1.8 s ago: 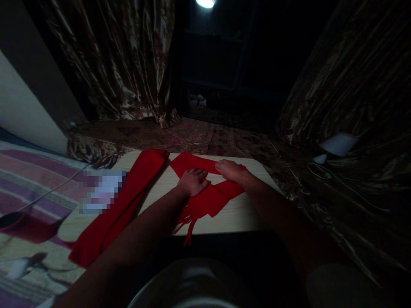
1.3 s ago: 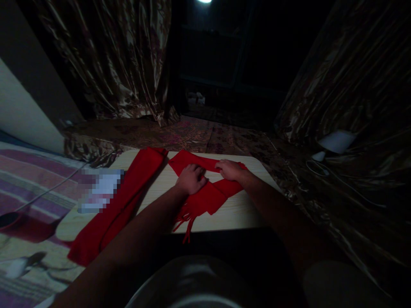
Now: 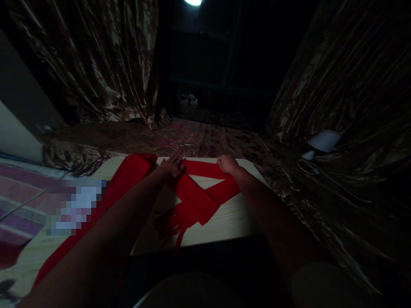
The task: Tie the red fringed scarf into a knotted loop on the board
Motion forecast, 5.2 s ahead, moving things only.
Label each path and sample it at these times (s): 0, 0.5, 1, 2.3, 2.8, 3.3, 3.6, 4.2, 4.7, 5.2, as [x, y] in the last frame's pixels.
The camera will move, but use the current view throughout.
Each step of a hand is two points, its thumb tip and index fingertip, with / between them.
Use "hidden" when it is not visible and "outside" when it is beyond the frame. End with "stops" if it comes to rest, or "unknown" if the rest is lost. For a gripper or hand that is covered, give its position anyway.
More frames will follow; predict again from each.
right hand: [218, 162]/[218, 165] [214, 171]/[215, 166] [218, 171]/[218, 168] [237, 168]/[238, 167] [213, 173]/[215, 164] [242, 168]/[242, 164] [250, 169]/[247, 168] [247, 171]/[244, 169] stops

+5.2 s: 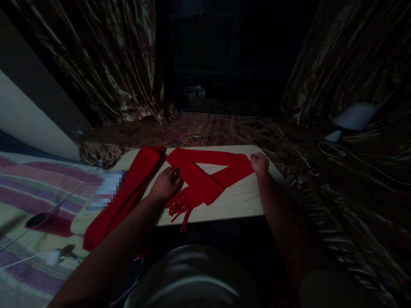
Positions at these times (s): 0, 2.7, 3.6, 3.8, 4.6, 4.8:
right hand: [253, 155]/[250, 157] [265, 155]/[268, 149] [229, 163]/[231, 153] [229, 163]/[230, 154] [227, 157]/[228, 150] [240, 151]/[240, 149]

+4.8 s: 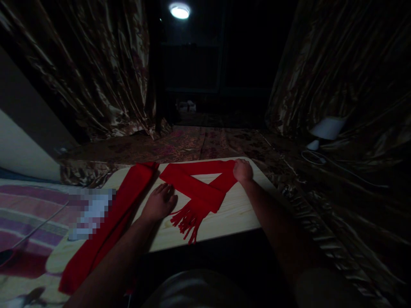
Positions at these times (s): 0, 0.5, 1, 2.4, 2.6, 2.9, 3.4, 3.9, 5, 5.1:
red fringed scarf: [202, 187] [203, 189] [202, 190] [202, 190] [202, 190] [202, 190] [202, 190] [202, 190] [215, 184] [215, 187]
left hand: [176, 194]/[174, 185] [177, 191]/[173, 181] [180, 181]/[177, 168] [180, 180]/[176, 168] [180, 180]/[176, 168] [179, 180]/[175, 169] [177, 181]/[174, 170] [169, 174]/[164, 169] [208, 192]/[210, 195] [200, 205]/[202, 197]
right hand: [233, 163]/[232, 161] [225, 176]/[226, 168] [215, 177]/[215, 165] [215, 176]/[216, 166] [215, 176]/[215, 166] [215, 176]/[215, 166] [212, 178]/[215, 166] [236, 183]/[234, 180] [247, 177]/[247, 171] unknown

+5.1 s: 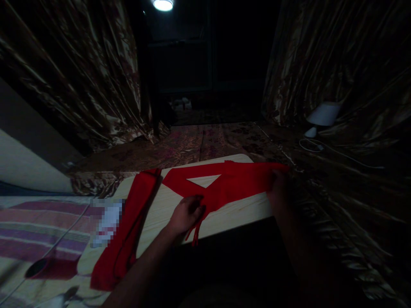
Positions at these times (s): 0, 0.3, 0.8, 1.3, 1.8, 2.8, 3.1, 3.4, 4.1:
left hand: [201, 206]/[202, 198] [201, 209]/[200, 198] [200, 210]/[201, 198] [197, 207]/[196, 195] [196, 207]/[195, 204] [187, 193]/[186, 186] [190, 199]/[183, 196] [193, 205]/[187, 200] [192, 204]/[186, 193]

